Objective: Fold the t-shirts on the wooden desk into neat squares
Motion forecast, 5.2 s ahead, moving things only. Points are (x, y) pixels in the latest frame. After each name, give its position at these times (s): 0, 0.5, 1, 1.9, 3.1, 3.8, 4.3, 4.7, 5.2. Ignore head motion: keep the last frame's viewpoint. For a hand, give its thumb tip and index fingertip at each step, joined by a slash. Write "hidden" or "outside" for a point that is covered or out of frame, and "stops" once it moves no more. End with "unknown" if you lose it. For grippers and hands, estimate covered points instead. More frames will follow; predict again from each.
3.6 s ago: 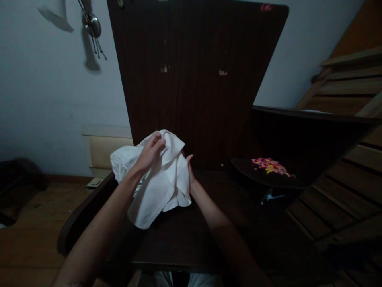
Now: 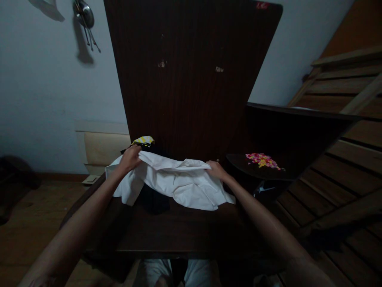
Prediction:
white t-shirt: (176, 180) (178, 181) (184, 178) (187, 190) (187, 191) (183, 204) (182, 203) (183, 205) (184, 208)
right hand: (203, 168)/(203, 170) (199, 167)/(195, 171) (217, 164)/(218, 165) (202, 187)/(204, 178) (212, 198)/(208, 195) (207, 192)/(204, 191) (207, 230)/(198, 206) (196, 219)/(192, 208) (194, 261)/(180, 223)

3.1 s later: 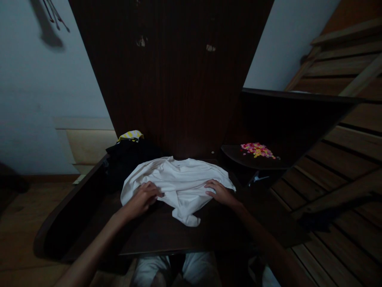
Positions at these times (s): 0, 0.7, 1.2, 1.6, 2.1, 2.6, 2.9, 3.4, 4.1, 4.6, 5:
white t-shirt: (181, 187) (177, 200) (176, 200) (176, 202) (178, 205) (178, 210) (179, 207) stops
left hand: (154, 197)/(161, 199) (145, 173)/(145, 169) (132, 139)/(133, 138) (160, 162)/(163, 159) (177, 184)/(176, 180) (172, 173)/(168, 168) (170, 169)/(167, 161) (162, 163)/(163, 158) (158, 141)/(160, 138) (178, 175)/(174, 171) (174, 183)/(173, 182)
right hand: (207, 192)/(203, 189) (201, 187)/(198, 186) (202, 225)/(193, 201) (191, 216)/(186, 204) (189, 258)/(175, 221) (181, 201)/(181, 199) (193, 167)/(191, 169) (194, 170)/(197, 163) (191, 172)/(193, 166) (195, 168)/(197, 165) (195, 167)/(198, 162)

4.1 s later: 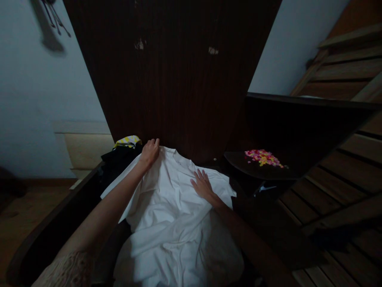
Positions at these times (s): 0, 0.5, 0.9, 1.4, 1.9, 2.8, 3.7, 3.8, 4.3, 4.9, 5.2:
white t-shirt: (178, 217) (179, 218) (179, 219) (180, 223) (180, 228) (181, 228) (184, 224) (184, 226) (181, 225) (179, 222) (179, 218)
left hand: (156, 148)/(159, 144) (177, 183)/(174, 179) (173, 193)/(173, 191) (165, 210)/(167, 198) (150, 198)/(151, 191) (136, 209)/(136, 200) (122, 197)/(128, 182) (120, 191)/(123, 180) (124, 186)/(117, 188) (115, 172)/(107, 174) (107, 154)/(105, 157)
right hand: (192, 181)/(194, 173) (196, 176)/(198, 173) (195, 175)/(199, 169) (200, 202)/(200, 190) (211, 227)/(207, 197) (226, 216)/(222, 217) (235, 240)/(223, 213) (229, 237)/(223, 218) (198, 211)/(198, 208) (146, 176)/(144, 164) (145, 164)/(145, 152)

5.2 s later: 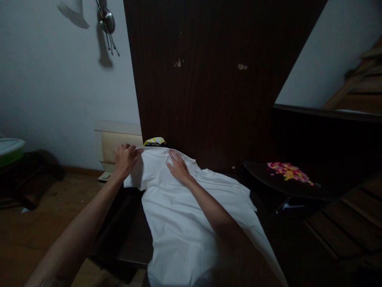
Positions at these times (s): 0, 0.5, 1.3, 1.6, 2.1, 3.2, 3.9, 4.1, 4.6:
left hand: (140, 151)/(137, 153) (147, 191)/(142, 199) (142, 187)/(138, 187) (140, 182)/(137, 184) (157, 202)/(169, 190) (151, 185)/(150, 189) (185, 172)/(183, 169) (184, 170)/(183, 163) (190, 175)/(192, 170)

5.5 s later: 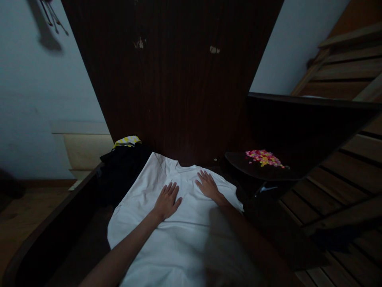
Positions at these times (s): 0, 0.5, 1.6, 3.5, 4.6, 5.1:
left hand: (180, 199)/(180, 188) (176, 178)/(176, 171) (208, 194)/(207, 181) (205, 198)/(204, 201) (191, 184)/(195, 184) (190, 176)/(192, 176)
right hand: (196, 181)/(197, 174) (196, 186)/(196, 177) (210, 169)/(212, 168) (212, 169)/(215, 170) (212, 176)/(208, 167) (212, 195)/(209, 174)

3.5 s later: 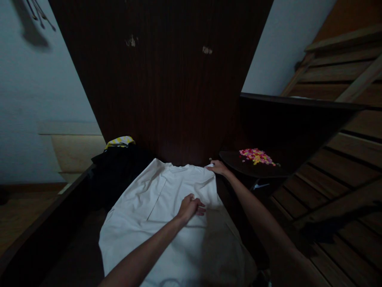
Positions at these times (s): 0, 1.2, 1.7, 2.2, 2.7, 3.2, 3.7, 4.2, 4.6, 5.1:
left hand: (200, 197)/(199, 200) (186, 184)/(190, 184) (185, 176)/(187, 176) (188, 182)/(187, 179) (190, 181)/(192, 179) (188, 184)/(191, 179) (190, 185)/(194, 184) (194, 186)/(196, 186) (198, 193)/(198, 187) (151, 161)/(153, 155)
right hand: (207, 168)/(210, 169) (207, 176)/(204, 166) (207, 194)/(205, 173) (231, 209)/(222, 197) (233, 205)/(228, 206) (212, 172)/(208, 170) (213, 170)/(210, 169) (216, 171)/(213, 170) (205, 177)/(207, 172) (212, 173)/(214, 169)

